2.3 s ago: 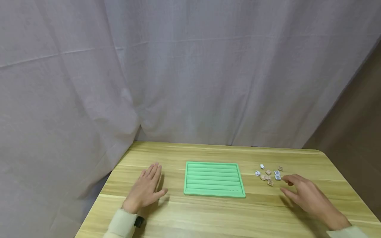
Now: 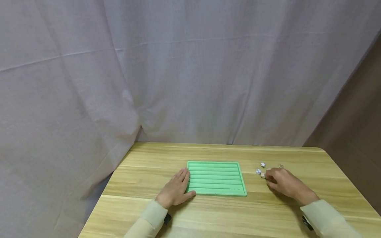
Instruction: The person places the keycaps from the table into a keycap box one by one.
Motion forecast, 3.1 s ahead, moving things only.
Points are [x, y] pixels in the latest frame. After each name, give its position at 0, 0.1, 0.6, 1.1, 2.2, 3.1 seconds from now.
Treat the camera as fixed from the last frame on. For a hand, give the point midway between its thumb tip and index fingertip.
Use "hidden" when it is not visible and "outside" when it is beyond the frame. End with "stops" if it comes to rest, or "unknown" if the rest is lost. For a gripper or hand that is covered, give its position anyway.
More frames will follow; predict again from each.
pink keycap: hidden hidden hidden hidden [248, 171] [238, 170]
right hand: [272, 181] [272, 181] [271, 178] [266, 176] [254, 173] [244, 171]

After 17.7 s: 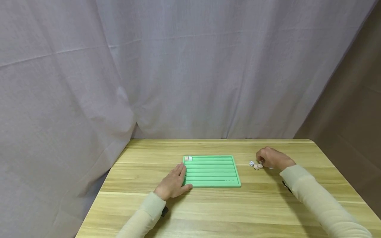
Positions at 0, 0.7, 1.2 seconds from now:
pink keycap: hidden [259, 158] [249, 157]

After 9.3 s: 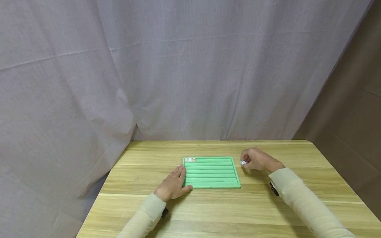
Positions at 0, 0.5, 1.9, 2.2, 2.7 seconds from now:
white keycap: [243, 163] [240, 164] [219, 162] [215, 160] [207, 158]
right hand: [249, 164] [246, 167] [225, 165] [221, 163] [213, 161]

